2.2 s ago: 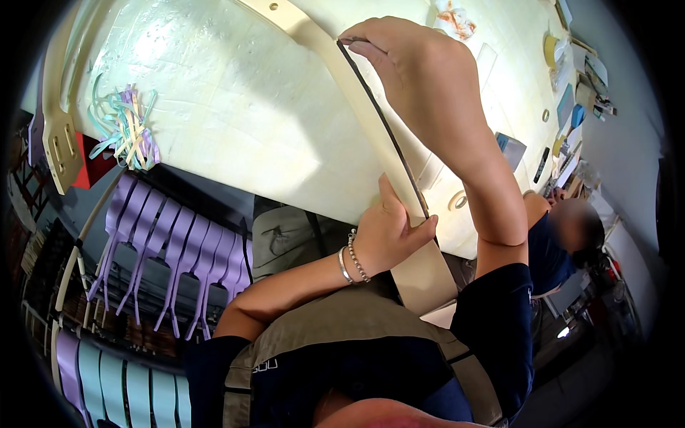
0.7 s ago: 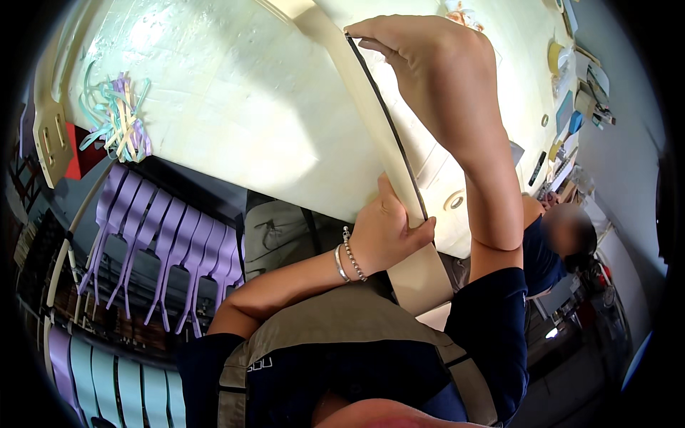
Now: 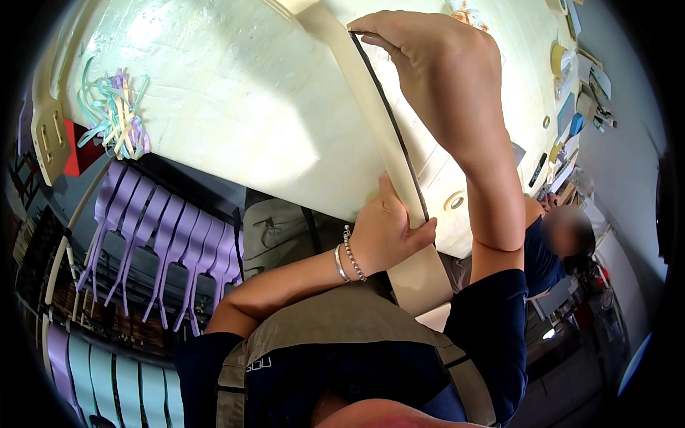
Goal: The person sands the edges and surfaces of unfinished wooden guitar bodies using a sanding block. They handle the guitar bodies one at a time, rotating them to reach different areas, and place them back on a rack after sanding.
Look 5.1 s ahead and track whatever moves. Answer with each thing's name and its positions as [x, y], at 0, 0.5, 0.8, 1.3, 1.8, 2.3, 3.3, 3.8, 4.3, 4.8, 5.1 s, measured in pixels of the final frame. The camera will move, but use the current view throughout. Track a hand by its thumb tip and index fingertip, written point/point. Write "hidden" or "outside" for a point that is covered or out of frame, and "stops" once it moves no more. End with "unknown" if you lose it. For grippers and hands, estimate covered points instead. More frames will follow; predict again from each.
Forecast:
scraper knife with tape-wrapped handle: [361, 34] [364, 36] [449, 79] [509, 114] hidden hidden [467, 145] [470, 141] [473, 152] [472, 185] [472, 223]
right hand: [388, 44]/[370, 33] [393, 40]/[374, 29] [449, 68]/[432, 35] [493, 117]/[472, 107] [388, 37]/[381, 30] [378, 40]/[373, 28] [425, 141]/[422, 133] [424, 146]/[423, 131] [434, 168]/[434, 152] [439, 187]/[441, 176] [447, 216]/[446, 212]

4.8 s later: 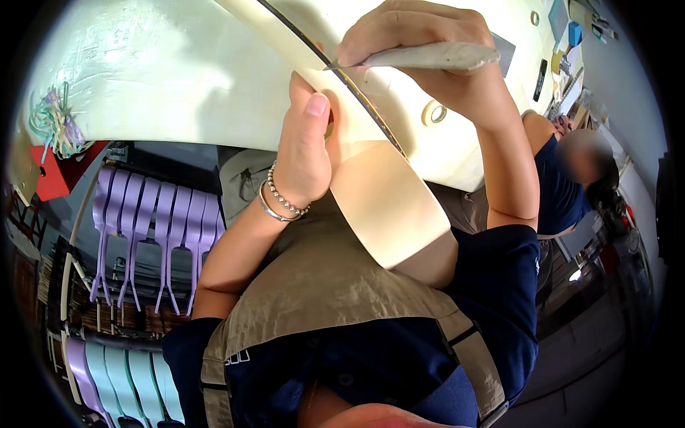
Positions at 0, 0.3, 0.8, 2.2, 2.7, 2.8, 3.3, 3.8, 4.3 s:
cream ukulele with dark fretboard: [364, 142] [362, 141] [359, 141] [356, 136] [348, 139] [348, 139] [350, 140] [358, 144] [367, 150]
scraper knife with tape-wrapped handle: [417, 57] [442, 119] [443, 120] hidden hidden hidden hidden hidden hidden
blue and grey sanding block: [502, 52] [502, 52] [502, 52] [496, 64] [468, 140] [464, 141] [450, 125] [412, 88] [362, 61]
left hand: [314, 91]/[320, 48] [310, 86]/[318, 48] [306, 81]/[315, 46] [353, 101]/[317, 46] [316, 79]/[308, 46] [309, 77]/[308, 46] [306, 74]/[308, 46] [307, 74]/[314, 44] [325, 83]/[334, 49]
right hand: [369, 72]/[361, 54] [404, 116]/[394, 107] [406, 123]/[399, 110] [477, 76]/[494, 25] [427, 143]/[424, 87] [423, 146]/[422, 92] [409, 134]/[412, 80] [383, 85]/[382, 34] [343, 53]/outside

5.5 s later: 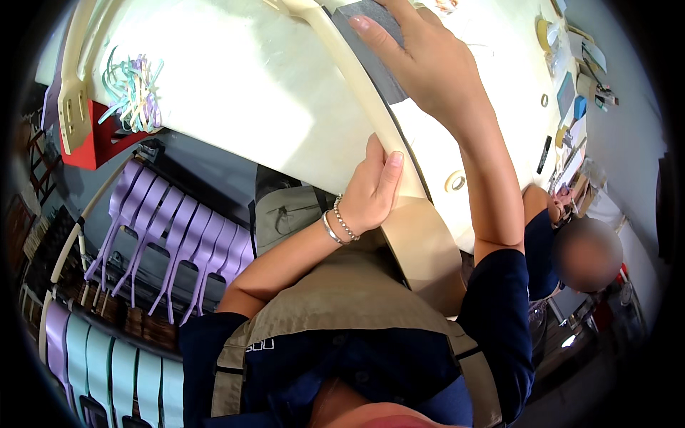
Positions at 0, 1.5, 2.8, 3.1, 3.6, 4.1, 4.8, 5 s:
cream ukulele with dark fretboard: [407, 199] outside [319, 63] [329, 87] [325, 88] [327, 82] [319, 81] [334, 105]
blue and grey sanding block: [372, 48] [519, 168] [454, 154] [448, 143] [444, 149] [464, 182] [452, 179] [451, 175]
right hand: [357, 10]/outside [542, 172]/[532, 150] [480, 151]/[466, 128] [471, 139]/[460, 118] [468, 143]/[454, 120] [482, 176]/[475, 145] [463, 174]/[466, 145] [457, 170]/[461, 144]

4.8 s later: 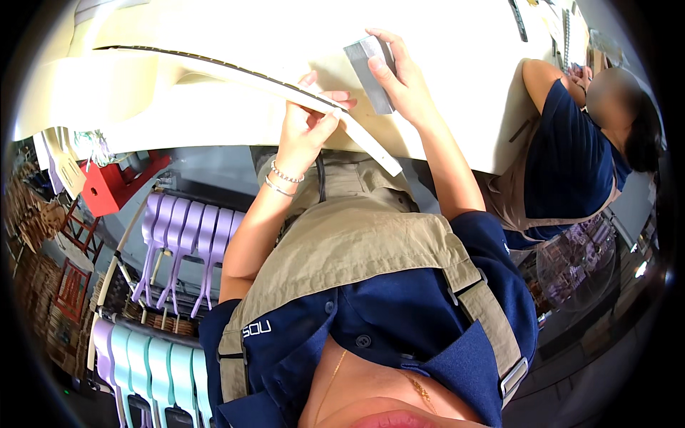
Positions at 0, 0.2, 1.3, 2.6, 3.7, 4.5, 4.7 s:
cream ukulele with dark fretboard: [166, 70] [186, 76] [161, 73] [181, 66] [164, 74] [164, 73] [171, 72]
blue and grey sanding block: [371, 74] [374, 72] [449, 75] [438, 60] stops
left hand: [339, 107]/[317, 73] [340, 111]/[312, 76] [318, 108]/[295, 72] [305, 89]/[287, 61] [310, 101]/[291, 70] [313, 106]/[292, 71] [315, 110]/[293, 74]
right hand: [370, 60]/[373, 32] [367, 60]/[375, 35] [431, 75]/[466, 63] [410, 58]/[454, 47] [416, 62]/[455, 52] stops

